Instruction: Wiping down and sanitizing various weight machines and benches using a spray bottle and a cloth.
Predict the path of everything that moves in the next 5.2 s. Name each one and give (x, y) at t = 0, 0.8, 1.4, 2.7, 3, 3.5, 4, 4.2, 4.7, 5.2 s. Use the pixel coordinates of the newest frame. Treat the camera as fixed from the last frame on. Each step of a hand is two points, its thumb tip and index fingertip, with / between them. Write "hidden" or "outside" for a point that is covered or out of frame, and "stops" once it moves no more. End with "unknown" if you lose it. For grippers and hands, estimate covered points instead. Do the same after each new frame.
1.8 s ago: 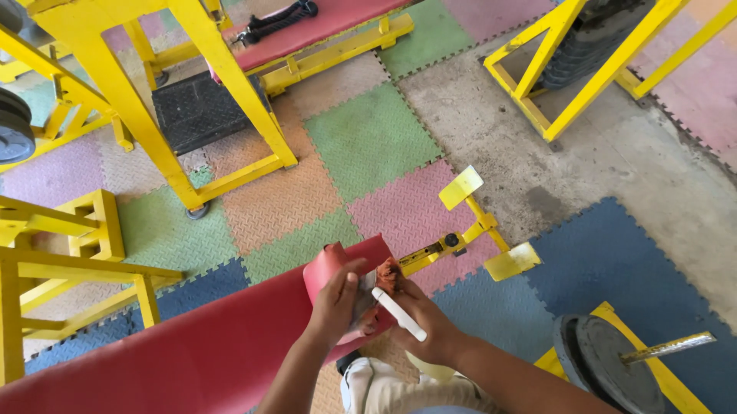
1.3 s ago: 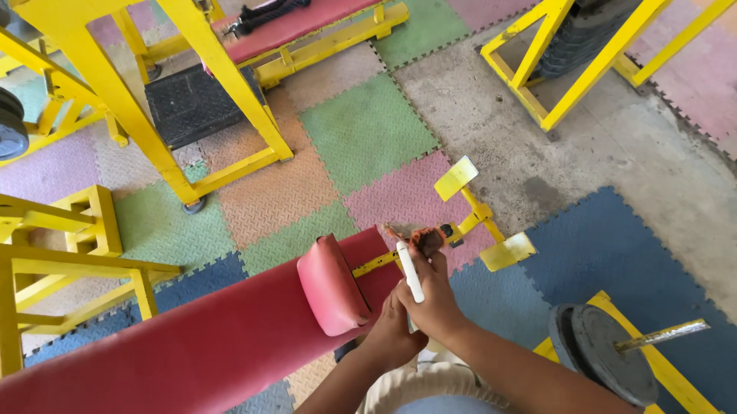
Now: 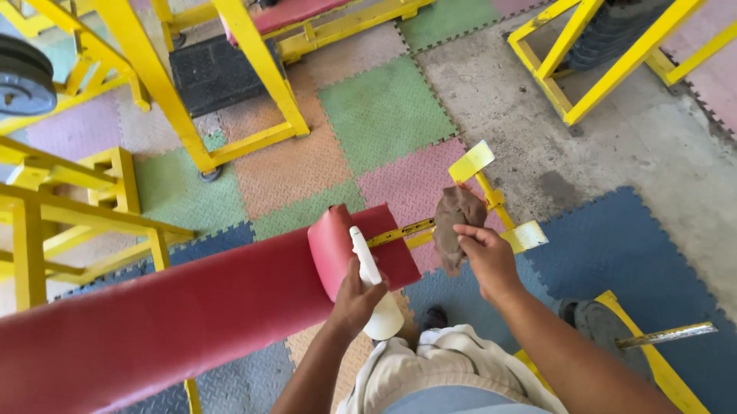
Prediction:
white spray bottle: (375, 293) (346, 311) (372, 288) (419, 295) (423, 296) (418, 297) (422, 288) (430, 283) (466, 270) (523, 266)
brown-grey cleaning cloth: (458, 225) (434, 264) (414, 219) (462, 229) (435, 222) (413, 235) (401, 231) (423, 225) (486, 213) (539, 237)
left hand: (389, 284)/(376, 259) (361, 298)/(353, 258) (383, 288)/(367, 249) (425, 277)/(416, 267) (424, 278)/(413, 268) (422, 282)/(404, 264) (427, 275)/(410, 254) (435, 273)/(419, 248) (472, 270)/(459, 242) (525, 274)/(516, 247)
right hand: (460, 240)/(456, 231) (454, 268)/(449, 245) (414, 238)/(414, 219) (473, 233)/(469, 224) (454, 237)/(446, 221) (422, 258)/(406, 246) (402, 260)/(392, 243) (444, 234)/(435, 214) (505, 232)/(491, 214) (539, 258)/(524, 244)

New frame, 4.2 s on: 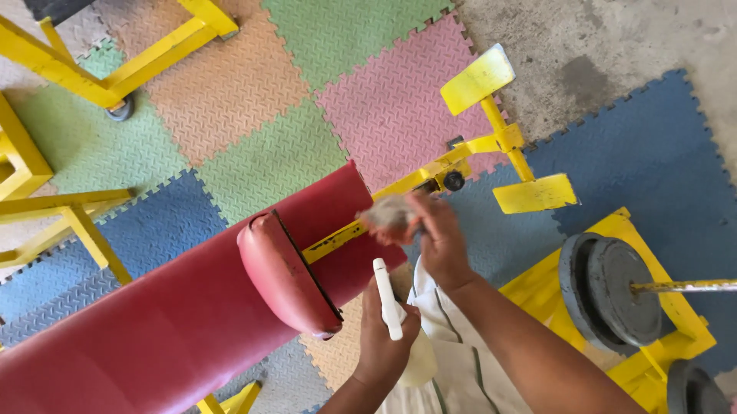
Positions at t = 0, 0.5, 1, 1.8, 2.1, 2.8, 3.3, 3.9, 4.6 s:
white spray bottle: (405, 336) (463, 297) (550, 266) (551, 227) (550, 210) (524, 185) (485, 151) (493, 176) (523, 218)
brown-grey cleaning cloth: (391, 217) (495, 180) (566, 184) (610, 144) (621, 104) (571, 83) (517, 73) (490, 102) (536, 133)
left hand: (413, 314)/(386, 269) (472, 293)/(451, 247) (553, 281)/(539, 231) (570, 222)/(543, 186) (569, 207)/(544, 177) (541, 177)/(513, 145) (498, 130)/(473, 109) (506, 153)/(486, 140) (540, 196)/(517, 174)
right hand: (427, 228)/(410, 198) (524, 210)/(505, 185) (563, 217)/(543, 195) (625, 158)/(617, 153) (622, 125)/(621, 119) (565, 103)/(563, 78) (493, 95)/(486, 74) (479, 135)/(476, 136) (529, 163)/(534, 129)

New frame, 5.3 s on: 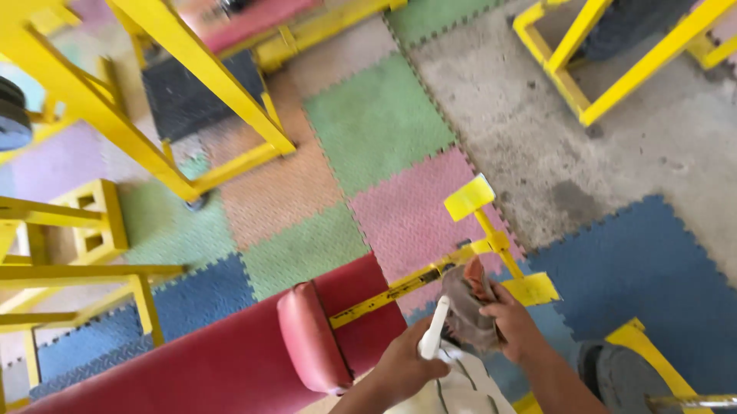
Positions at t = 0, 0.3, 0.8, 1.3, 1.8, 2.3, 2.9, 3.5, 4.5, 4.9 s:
white spray bottle: (432, 339) outside outside (504, 336) (533, 309) (560, 296) (638, 221) outside (654, 66) outside
brown-grey cleaning cloth: (471, 306) (470, 362) (444, 392) (572, 277) (632, 243) (647, 267) (723, 172) outside outside outside
left hand: (445, 371)/(444, 322) outside/(400, 400) outside (518, 355)/(505, 279) (549, 324)/(540, 253) (581, 308)/(573, 232) (656, 236)/(631, 172) outside (671, 78)/(625, 25) outside
right hand: (483, 309)/(475, 282) (482, 364)/(481, 320) (453, 387)/(440, 347) (597, 268)/(566, 236) (664, 237)/(623, 213) (679, 252)/(639, 229) outside/(697, 151) outside outside outside

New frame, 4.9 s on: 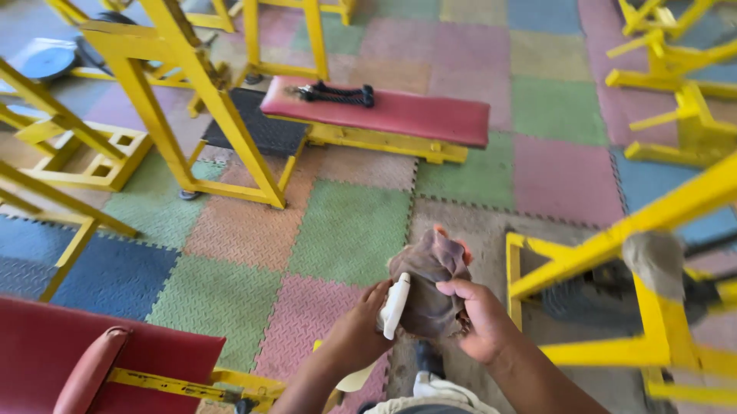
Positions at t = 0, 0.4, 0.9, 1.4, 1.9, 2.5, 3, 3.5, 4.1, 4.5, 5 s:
white spray bottle: (386, 320) (412, 249) (379, 220) (259, 176) (184, 152) (120, 90) (78, 41) (15, 12) (45, 11) (68, 24) (60, 27)
brown-grey cleaning cloth: (432, 284) (442, 204) (402, 172) (275, 123) (195, 116) (120, 50) (110, 31) (49, 8) (132, 63) (194, 103) (127, 57)
left hand: (393, 335)/(386, 279) (425, 258)/(402, 213) (394, 222)/(371, 187) (269, 180)/(252, 148) (191, 160)/(175, 137) (131, 93)/(100, 77) (85, 43)/(77, 27) (24, 15)/outside (51, 13)/outside (78, 21)/outside (69, 22)/(78, 2)
right hand: (444, 283)/(426, 277) (457, 199)/(435, 193) (413, 156)/(394, 165) (293, 86)/(268, 99) (189, 91)/(173, 117) (109, 33)/(88, 49) (107, 14)/(87, 27) outside/(28, 2) (134, 51)/(137, 52) (191, 118)/(184, 118) (144, 41)/(137, 41)

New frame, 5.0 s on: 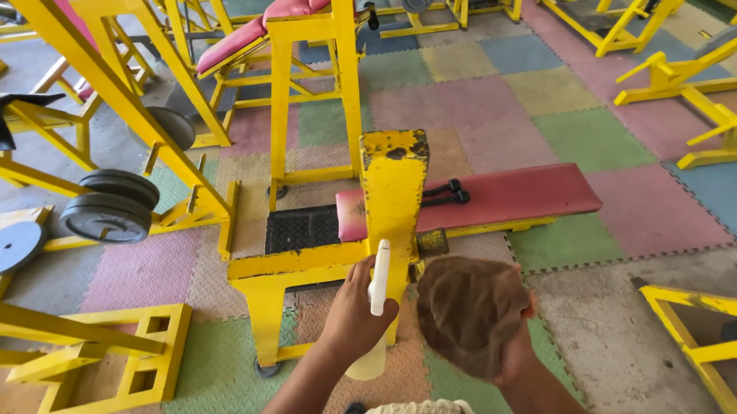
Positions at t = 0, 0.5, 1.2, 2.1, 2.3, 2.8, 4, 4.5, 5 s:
white spray bottle: (373, 310) (333, 310) (301, 325) (314, 334) (311, 334) (308, 339) (271, 345) (246, 345) (246, 347)
brown-grey cleaning cloth: (472, 314) (455, 269) (366, 235) (360, 157) (363, 196) (378, 248) (359, 212) (361, 254) (323, 247)
left hand: (391, 300)/(374, 256) (350, 304)/(345, 256) (317, 313)/(308, 268) (327, 324)/(312, 276) (325, 324)/(312, 277) (324, 327)/(309, 277) (288, 333)/(276, 281) (260, 335)/(253, 289) (262, 334)/(252, 288)
right hand: (505, 286)/(466, 280) (482, 254)/(455, 228) (355, 250)/(345, 237) (359, 191)/(345, 169) (357, 218)/(345, 200) (375, 265)/(360, 252) (313, 227)/(300, 186) (322, 258)/(311, 226) (314, 266)/(292, 234)

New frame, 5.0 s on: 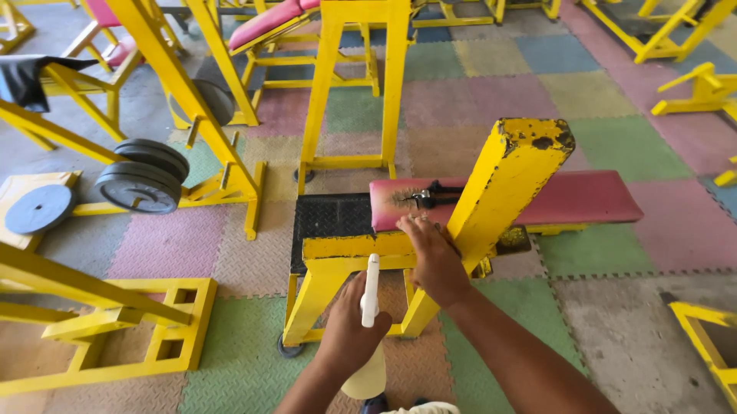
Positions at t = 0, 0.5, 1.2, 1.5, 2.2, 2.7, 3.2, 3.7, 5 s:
white spray bottle: (367, 328) (400, 339) (338, 324) (275, 323) (314, 319) (346, 322) (349, 329) (362, 337) (215, 318)
brown-grey cleaning cloth: (435, 233) (479, 273) (417, 234) (368, 235) (391, 252) (466, 229) (458, 263) (468, 297) (268, 282)
left hand: (383, 316)/(369, 269) (420, 320)/(404, 274) (362, 309)/(359, 279) (298, 305)/(297, 265) (338, 310)/(345, 269) (368, 308)/(368, 271) (370, 315)/(365, 271) (384, 318)/(373, 277) (235, 310)/(244, 266)
right hand: (422, 252)/(404, 218) (494, 267)/(488, 242) (433, 246)/(437, 219) (371, 247)/(377, 223) (401, 275)/(394, 241) (470, 248)/(460, 230) (457, 283)/(454, 259) (486, 284)/(474, 282) (278, 272)/(266, 272)

